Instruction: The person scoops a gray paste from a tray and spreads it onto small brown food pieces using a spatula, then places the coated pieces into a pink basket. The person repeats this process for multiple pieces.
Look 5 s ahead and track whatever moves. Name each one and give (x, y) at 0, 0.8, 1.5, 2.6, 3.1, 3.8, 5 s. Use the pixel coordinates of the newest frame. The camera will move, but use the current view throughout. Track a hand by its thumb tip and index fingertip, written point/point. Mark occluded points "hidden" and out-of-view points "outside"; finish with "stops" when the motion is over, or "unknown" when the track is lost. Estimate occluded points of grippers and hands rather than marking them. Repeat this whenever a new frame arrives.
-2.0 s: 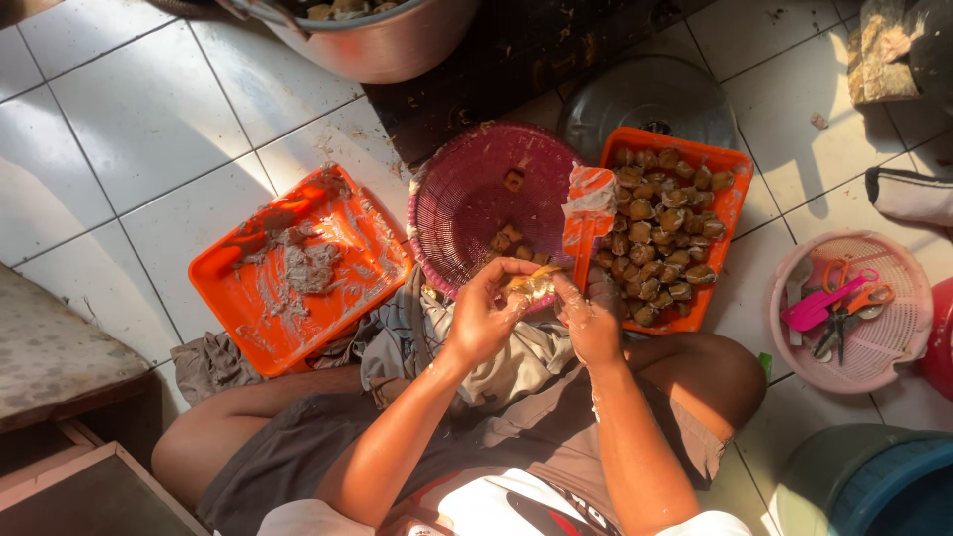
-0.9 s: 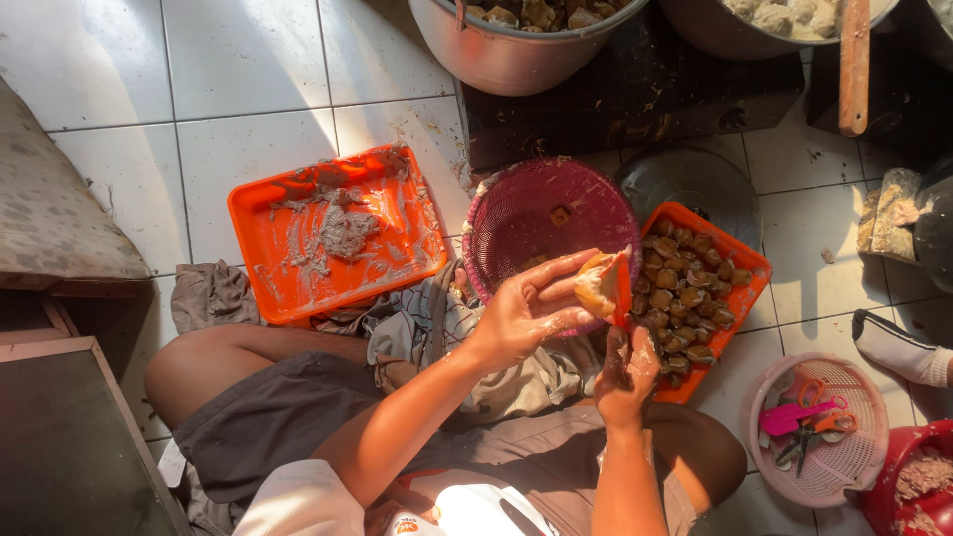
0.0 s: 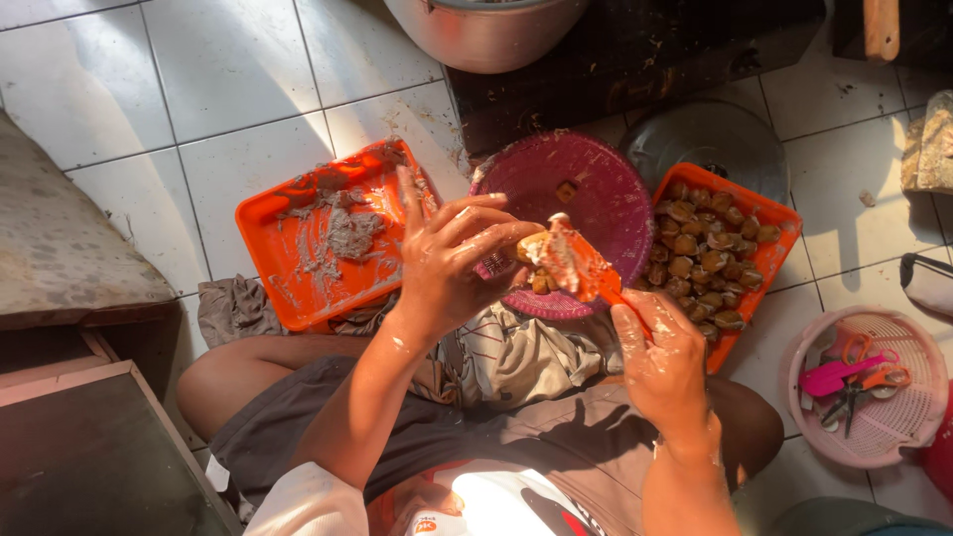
orange plastic spatula: (593, 272) (740, 327) (815, 362) (765, 292) (620, 255) (375, 255) (419, 219)
small brown fried tofu piece: (536, 247) (601, 307) hidden hidden hidden hidden hidden
small brown fried tofu piece: hidden hidden hidden hidden hidden (392, 342) (397, 269)
left hand: (527, 263)/(531, 232) (606, 322)/(603, 296) (640, 319)/(658, 291) (586, 283)/(590, 278) (560, 277)/(557, 268) (384, 341)/(386, 342) (384, 277)/(371, 277)
right hand: (616, 310)/(618, 297) (727, 365)/(701, 356) (810, 392)/(766, 383) (764, 342)/(720, 333) (614, 303)/(597, 289) (383, 263)/(389, 256) (395, 275)/(410, 266)

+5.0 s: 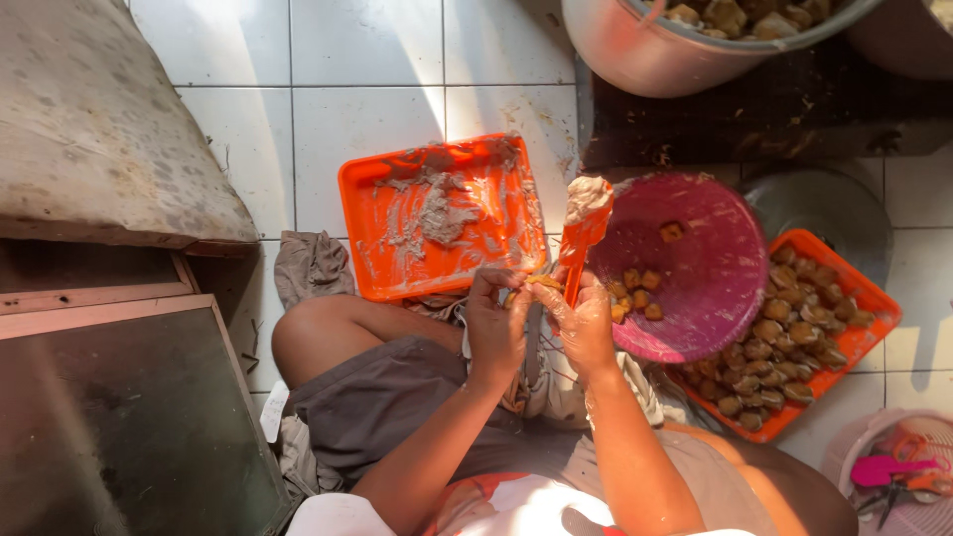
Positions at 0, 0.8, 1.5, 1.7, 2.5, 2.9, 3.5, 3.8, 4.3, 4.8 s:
orange plastic spatula: (581, 238) (615, 300) (661, 312) (650, 318) (645, 359) (841, 424) (935, 514) (908, 433) (792, 338) (740, 304)
small brown fried tofu piece: (542, 283) (601, 272) (607, 300) (593, 301) (646, 358) (733, 401) hidden hidden hidden hidden
small brown fried tofu piece: hidden hidden hidden hidden hidden hidden hidden hidden (701, 281) (661, 340)
left hand: (528, 288)/(515, 285) (591, 288)/(589, 275) (614, 329)/(609, 277) (613, 315)/(607, 284) (653, 372)/(648, 344) (725, 416)/(740, 389) (756, 394)/(771, 375) (654, 303)/(676, 261) (696, 287)/(701, 280) (661, 360)/(660, 330)
right hand: (538, 289)/(552, 283) (631, 339)/(614, 328) (669, 341)/(678, 326) (665, 346)/(675, 331) (673, 398)/(664, 388) (832, 460)/(796, 446) outside/(869, 522) (883, 465)/(842, 452) (768, 373)/(740, 371) (673, 338)/(668, 333)

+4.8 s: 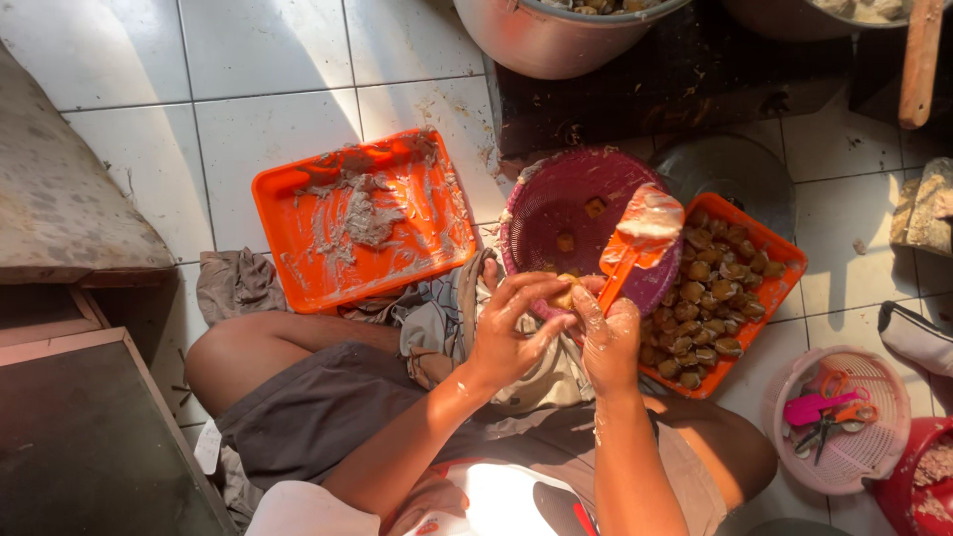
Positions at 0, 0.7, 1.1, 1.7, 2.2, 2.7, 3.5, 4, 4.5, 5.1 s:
orange plastic spatula: (634, 246) (611, 253) (578, 277) (569, 280) (536, 284) (546, 283) (490, 280) (492, 282) (500, 277) (431, 234)
small brown fried tofu piece: (564, 292) (549, 304) (540, 266) (499, 257) (493, 266) (496, 269) (456, 256) (453, 252) (457, 247) (304, 255)
left hand: (564, 311)/(558, 280) (544, 312)/(557, 306) (533, 272)/(532, 262) (496, 264)/(511, 245) (490, 271)/(505, 244) (493, 275)/(506, 246) (452, 261)/(460, 235) (450, 258)/(457, 236) (454, 252)/(462, 231) (304, 260)/(304, 238)
right hand: (578, 290)/(574, 286) (571, 308)/(567, 310) (588, 310)/(555, 309) (582, 317)/(580, 313) (557, 310)/(550, 284) (563, 309)/(558, 284) (484, 309)/(484, 286) (502, 312)/(499, 294) (508, 313)/(509, 301) (443, 264)/(442, 259)

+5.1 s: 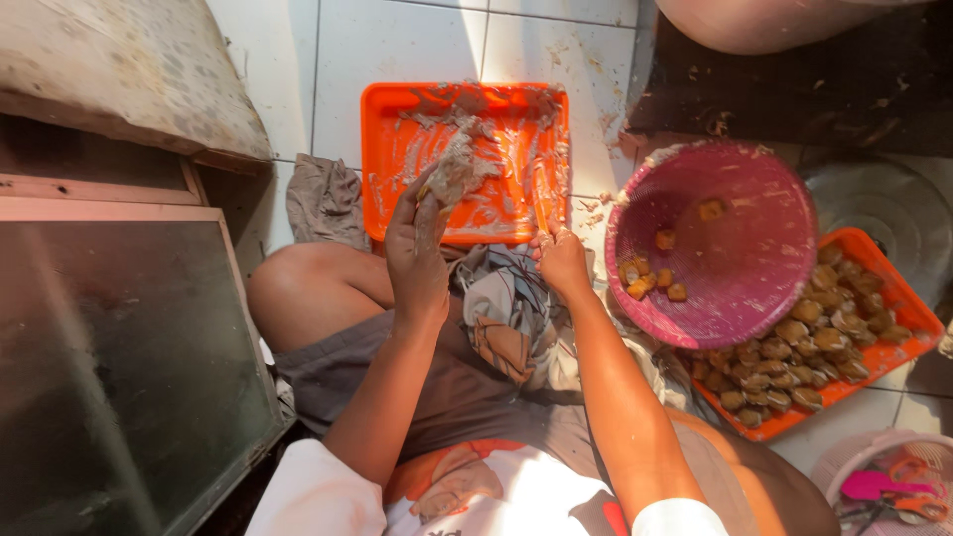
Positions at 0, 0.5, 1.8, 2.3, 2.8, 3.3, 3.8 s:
orange plastic spatula: (539, 194) (491, 167) (713, 295) (708, 311) (941, 420) outside (860, 369)
small brown fried tofu piece: (433, 194) (413, 183) (665, 272) (693, 247) (732, 327) hidden hidden
left hand: (434, 200)/(437, 174) (406, 194)/(412, 169) (662, 289)/(673, 236) (696, 280)/(696, 214) (739, 339)/(746, 303) (736, 323)/(750, 292) (657, 251)/(676, 230)
right hand: (543, 229)/(541, 222) (496, 192)/(485, 196) (737, 333)/(742, 315) (747, 359)/(757, 345) (904, 458)/(862, 437) (937, 510)/(895, 479) (835, 415)/(793, 400)

